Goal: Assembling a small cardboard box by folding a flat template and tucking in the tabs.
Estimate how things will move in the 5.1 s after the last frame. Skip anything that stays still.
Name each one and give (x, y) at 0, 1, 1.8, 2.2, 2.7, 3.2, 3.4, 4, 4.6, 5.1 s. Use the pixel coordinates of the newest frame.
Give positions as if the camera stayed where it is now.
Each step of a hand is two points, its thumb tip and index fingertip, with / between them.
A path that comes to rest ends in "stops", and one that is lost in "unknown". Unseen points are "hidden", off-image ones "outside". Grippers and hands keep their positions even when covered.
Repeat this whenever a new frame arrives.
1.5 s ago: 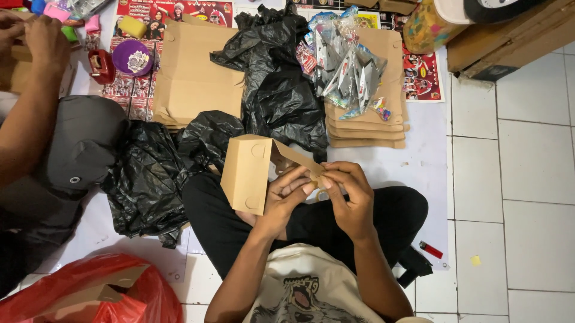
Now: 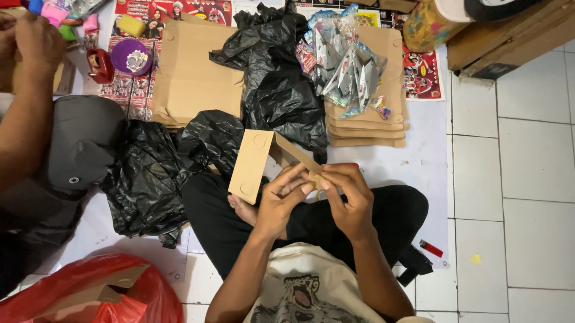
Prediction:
folded cardboard box with sticker: (262, 161) (262, 163) (261, 163) (266, 157) (282, 153) (296, 174) (299, 167) (293, 183) (280, 180) (284, 180)
left hand: (308, 188)/(303, 162) (307, 188)/(303, 164) (306, 188)/(300, 165) (301, 186)/(298, 159) (295, 175)/(289, 155) (298, 181)/(294, 168) (271, 162)/(274, 152) (293, 180)/(280, 158) (316, 191)/(307, 164) (318, 191)/(314, 174)
right hand: (324, 178)/(320, 172) (320, 183)/(316, 178) (319, 188)/(312, 182) (316, 185)/(315, 177) (312, 184)/(322, 162) (307, 189)/(316, 164) (327, 203)/(334, 170) (327, 201)/(333, 172) (327, 198)/(326, 172) (335, 184)/(330, 178)

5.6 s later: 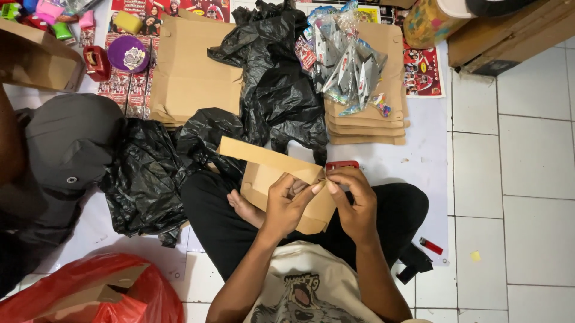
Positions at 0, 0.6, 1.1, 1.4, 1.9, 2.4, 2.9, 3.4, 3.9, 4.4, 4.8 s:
left hand: (314, 189)/(312, 180) (317, 188)/(315, 178) (318, 186)/(316, 182) (315, 187)/(315, 179) (317, 192)/(318, 175) (311, 189)/(313, 171) (310, 193)/(306, 169) (312, 196)/(307, 172) (312, 196)/(312, 177) stops

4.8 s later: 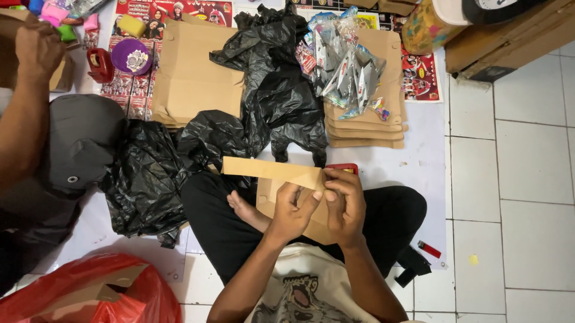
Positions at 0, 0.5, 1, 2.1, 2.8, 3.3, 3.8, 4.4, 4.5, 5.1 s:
folded cardboard box with sticker: (284, 186) (289, 181) (304, 170) (304, 179) (299, 175) (289, 169) (289, 166) (284, 163) stops
left hand: (313, 195)/(316, 180) (315, 197)/(314, 177) (315, 188)/(320, 176) (306, 178)/(306, 187) (279, 164)/(280, 175) (322, 193)/(320, 186) (307, 180)/(314, 180) (312, 188)/(306, 168) (309, 190)/(301, 167) (312, 189)/(298, 160)
right hand: (329, 192)/(324, 184) (325, 192)/(323, 187) (315, 187)/(327, 171) (307, 194)/(313, 168) (332, 189)/(331, 173) (334, 180)/(330, 169) (337, 185)/(341, 178) (324, 189)/(323, 185) (322, 190)/(320, 184) (321, 193)/(320, 180)

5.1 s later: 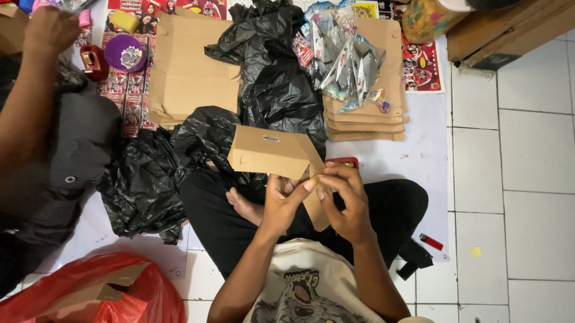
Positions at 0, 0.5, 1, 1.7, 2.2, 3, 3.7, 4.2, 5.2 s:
folded cardboard box with sticker: (282, 160) (283, 160) (281, 163) (271, 167) (269, 171) (269, 172) (274, 170) (289, 153) (307, 177)
left hand: (310, 185)/(296, 156) (312, 187)/(294, 158) (312, 187)/(299, 161) (321, 188)/(313, 180) (303, 193)/(303, 182) (304, 194)/(306, 183) (308, 185)/(303, 171) (278, 166)/(292, 155) (262, 159)/(278, 155)
right hand: (319, 189)/(318, 176) (327, 186)/(330, 171) (339, 183)/(341, 162) (328, 183)/(330, 167) (324, 181)/(326, 166) (321, 180)/(324, 165) (330, 178)/(332, 162) (300, 198)/(300, 176) (350, 166)/(363, 144)

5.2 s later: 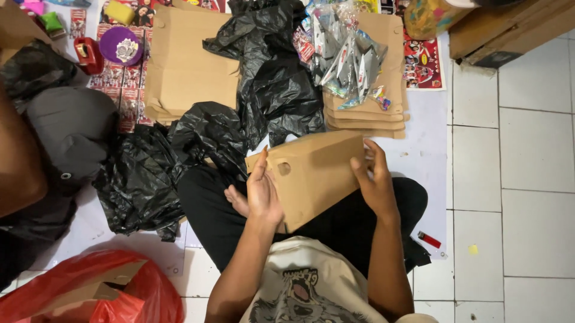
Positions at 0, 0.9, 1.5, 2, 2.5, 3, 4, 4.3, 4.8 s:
folded cardboard box with sticker: (310, 176) (464, 152) (472, 241) (478, 241) stops
left hand: (262, 154)/(279, 150) (311, 182)/(316, 179) (314, 180)/(316, 178) (319, 176)/(321, 176) (325, 142)/(323, 140) (339, 112)/(348, 101) (335, 102)/(344, 92) stops
right hand: (352, 161)/(365, 139) (478, 172)/(492, 166) (434, 231)/(441, 227) (382, 151)/(384, 141) (342, 127)/(345, 119) (343, 124)/(347, 109) (349, 124)/(345, 114) stops

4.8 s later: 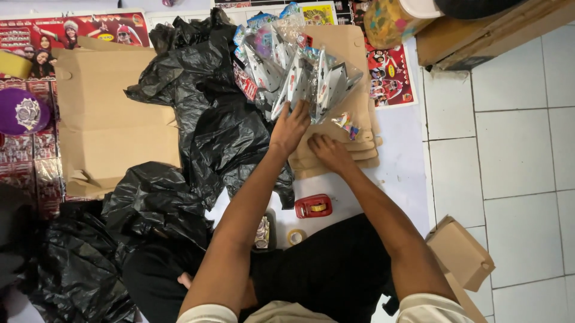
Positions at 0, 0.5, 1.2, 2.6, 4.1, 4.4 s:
flat cardboard box template: (332, 92) (332, 93) (333, 92) (366, 106) (289, 136) (281, 147)
left hand: (298, 126)/(306, 114) (298, 126)/(306, 114) (303, 119)/(307, 111) (297, 120)/(305, 108) (216, 168)/(221, 171) (209, 177)/(213, 186)
right hand: (315, 146)/(310, 140) (313, 141)/(311, 138) (312, 140)/(310, 139) (385, 113)/(369, 124) (397, 147)/(395, 127) (381, 154)/(378, 133)

